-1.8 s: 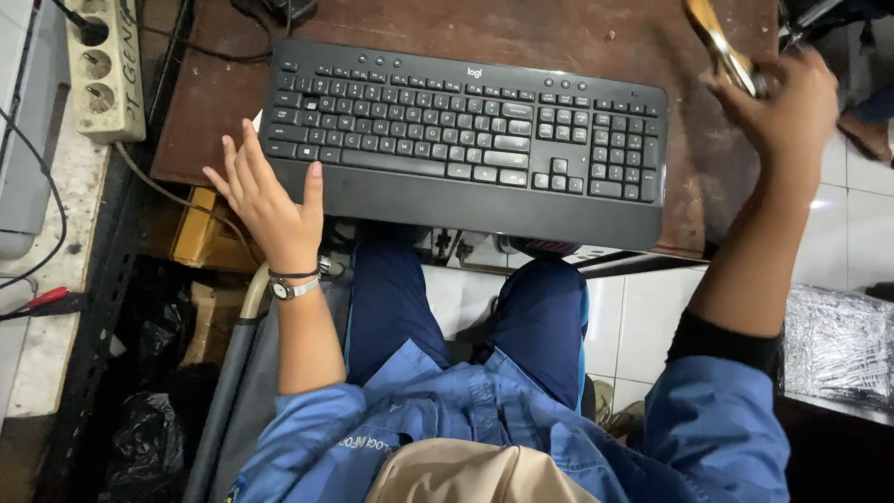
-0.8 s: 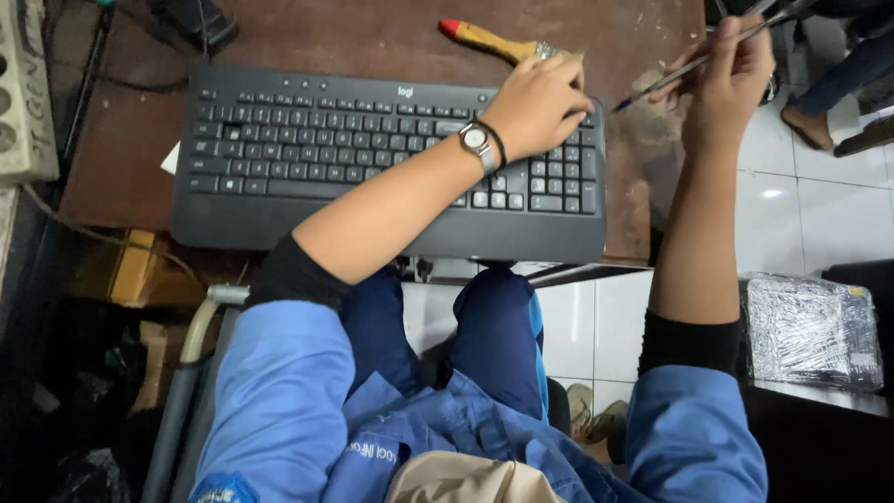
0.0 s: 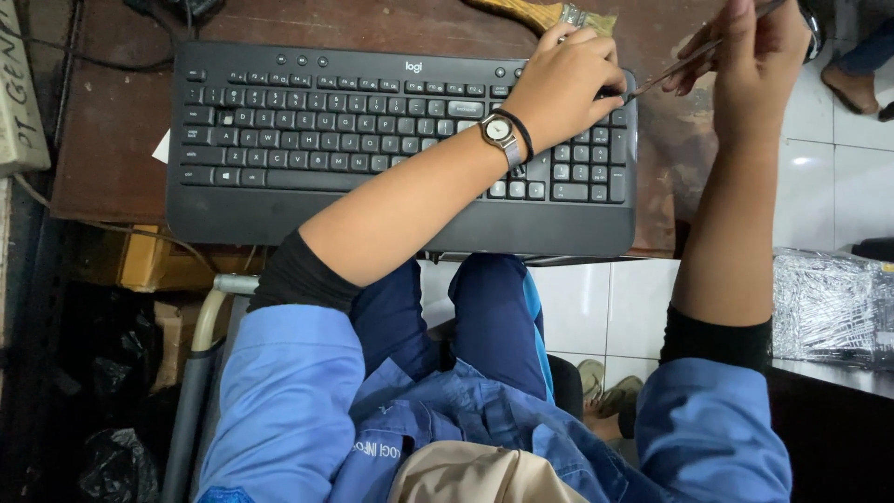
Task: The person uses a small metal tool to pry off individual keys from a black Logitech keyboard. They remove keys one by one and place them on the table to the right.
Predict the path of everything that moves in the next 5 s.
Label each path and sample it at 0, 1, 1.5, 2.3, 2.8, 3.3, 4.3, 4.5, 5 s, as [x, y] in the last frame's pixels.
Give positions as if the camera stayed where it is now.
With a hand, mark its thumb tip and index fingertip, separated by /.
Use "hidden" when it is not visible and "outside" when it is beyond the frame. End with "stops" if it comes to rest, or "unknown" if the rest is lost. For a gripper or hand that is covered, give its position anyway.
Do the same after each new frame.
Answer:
thin metal prying tool: [703, 53] [712, 66] [698, 61] [641, 92] [644, 97] [663, 86] [671, 77] [668, 85] [677, 83]
left hand: [622, 103]/[617, 95] [627, 99]/[626, 95] [625, 97]/[646, 70] [619, 88]/[620, 81] [618, 96]/[628, 84] [622, 96]/[622, 94] stops
right hand: outside/[725, 33] [761, 10]/[715, 64] [722, 12]/[750, 28] [666, 72]/[667, 90] [657, 99]/[658, 81] [646, 84]/[661, 92] [660, 71]/[666, 91] [658, 74]/[668, 93] [644, 75]/[664, 92]

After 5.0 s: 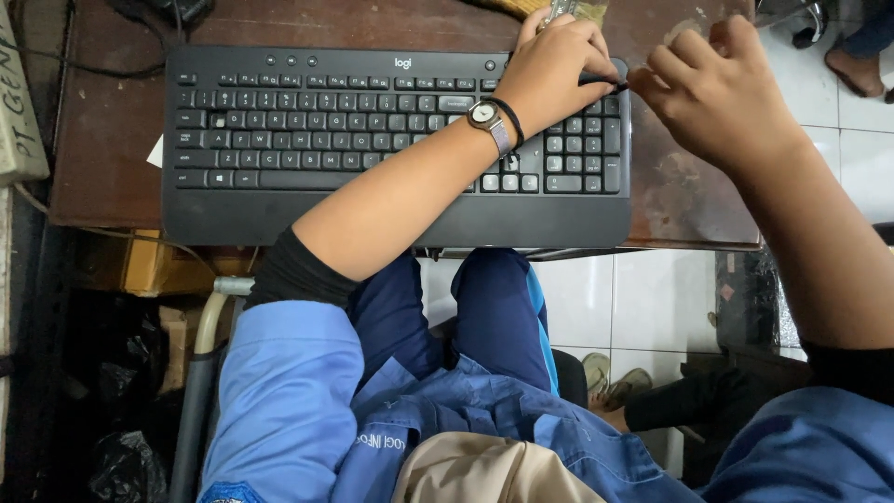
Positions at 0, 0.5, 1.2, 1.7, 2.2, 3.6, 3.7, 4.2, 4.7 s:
thin metal prying tool: [670, 67] [709, 107] [680, 12] [662, 8] hidden [673, 62] [680, 61] [680, 62] [685, 49]
small black keycap: hidden hidden [599, 19] [583, 16] hidden hidden [690, 17] stops
left hand: [615, 84]/[616, 82] [610, 81]/[614, 83] [599, 28]/outside [585, 21]/[575, 23] [573, 53]/[572, 40] [586, 86]/[582, 83] stops
right hand: [637, 61]/[657, 77] [652, 78]/[642, 85] [631, 9]/[639, 7] [593, 20]/[594, 2] [702, 29]/[733, 20] [616, 82]/[631, 73] [617, 90]/[628, 69] [616, 89]/[640, 79] [609, 86]/[638, 76]

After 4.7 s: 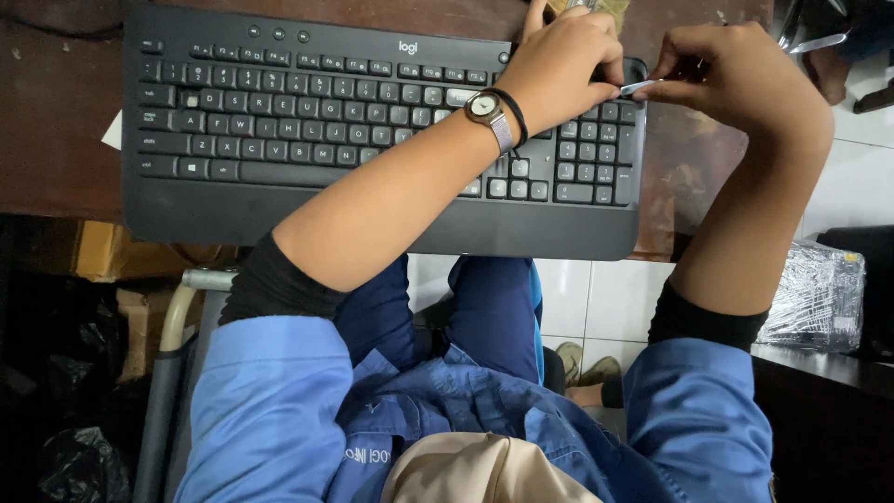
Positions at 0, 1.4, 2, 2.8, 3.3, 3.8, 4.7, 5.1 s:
thin metal prying tool: [726, 66] [724, 81] [731, 96] [742, 39] [720, 39] hidden hidden hidden
small black keycap: hidden hidden hidden [621, 46] [630, 33] [722, 28] [710, 27] [718, 28]
left hand: [620, 90]/[610, 88] [620, 92]/[615, 87] [622, 92]/[619, 88] [638, 56]/[645, 44] [608, 33]/[630, 13] [631, 56]/[637, 8] [626, 63]/[640, 34] [626, 60]/[636, 40]
right hand: [641, 96]/[672, 88] [636, 98]/[664, 86] [651, 93]/[681, 95] [683, 48]/[703, 44] [635, 42]/[645, 20] [723, 22]/[761, 9] [719, 28]/[747, 10] [753, 9]/[774, 20]

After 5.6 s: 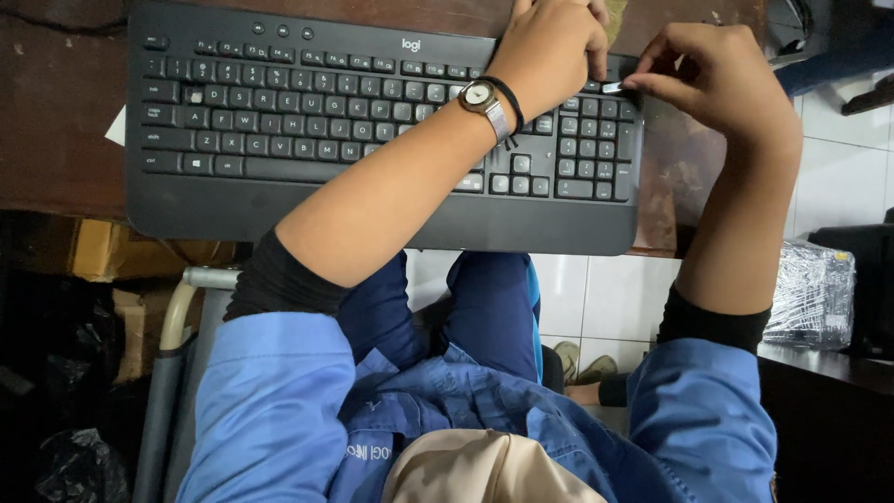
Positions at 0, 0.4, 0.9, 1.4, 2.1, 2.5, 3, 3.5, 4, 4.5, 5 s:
thin metal prying tool: [691, 71] [693, 73] [699, 69] [700, 75] [704, 59] [712, 14] [686, 15] [824, 44] [759, 65] [686, 88] [661, 92]
small black keycap: hidden hidden hidden hidden [608, 32] [635, 25] [652, 19] [699, 16] [681, 26] stops
left hand: [574, 64]/[602, 82] [577, 68]/[598, 82] [596, 86]/[596, 73] [593, 80]/[592, 78] [612, 44]/[609, 48] [619, 31]/[633, 8] [628, 46]/[631, 22] [616, 48]/[644, 9] [607, 45]/[616, 38] [572, 83]/[576, 78] [565, 91]/[569, 77]
right hand: [627, 83]/[648, 77] [618, 83]/[628, 73] [613, 91]/[624, 72] [609, 86]/[623, 76] [642, 48]/[666, 50] [651, 27]/[671, 12] [654, 23]/[672, 24] [698, 18]/[718, 17] outside/[779, 4] [598, 85]/[622, 79] [597, 90]/[594, 78]

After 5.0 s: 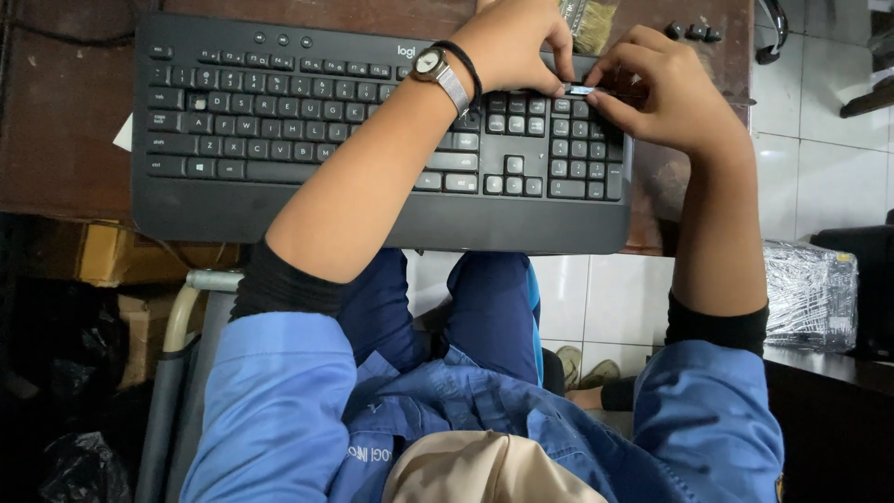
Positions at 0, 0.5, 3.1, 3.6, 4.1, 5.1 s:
thin metal prying tool: [657, 95] [676, 85] hidden [797, 104] [776, 102] [722, 99]
left hand: [564, 95]/[567, 82] [569, 92]/[557, 80] [587, 23]/[556, 36] [585, 22]/[548, 44] [584, 31]/[558, 44] [623, 131]/[626, 97]

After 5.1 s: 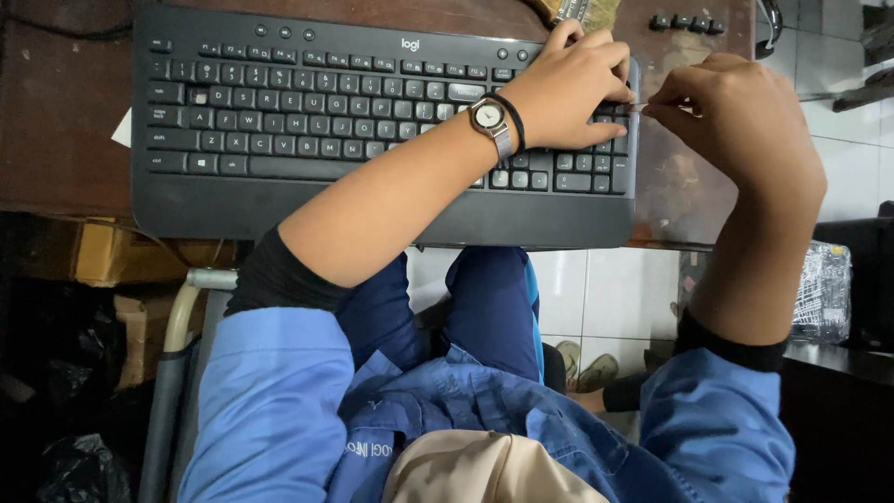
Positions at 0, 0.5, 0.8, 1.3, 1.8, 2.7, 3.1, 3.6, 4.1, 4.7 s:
thin metal prying tool: [726, 103] [747, 91] [766, 53] [713, 76] [665, 97] [690, 63] [700, 48] [648, 96] [744, 149] [691, 186]
left hand: [626, 136]/[629, 101] [621, 121]/[626, 101] [599, 117]/[603, 104] [623, 109]/[599, 106] [630, 125]/[631, 100] [622, 110]/[617, 96] [598, 84]/[604, 78] [612, 95]/[627, 72] [618, 99]/[628, 86] [617, 104]/[627, 92]
right hand: [656, 110]/[671, 107] [650, 109]/[670, 102] [665, 88]/[662, 95] [664, 82]/[657, 95] [682, 94]/[678, 94] [643, 86]/[641, 80] [606, 91]/[608, 86] [661, 98]/[657, 90] [681, 134]/[654, 123] [653, 131]/[654, 121]

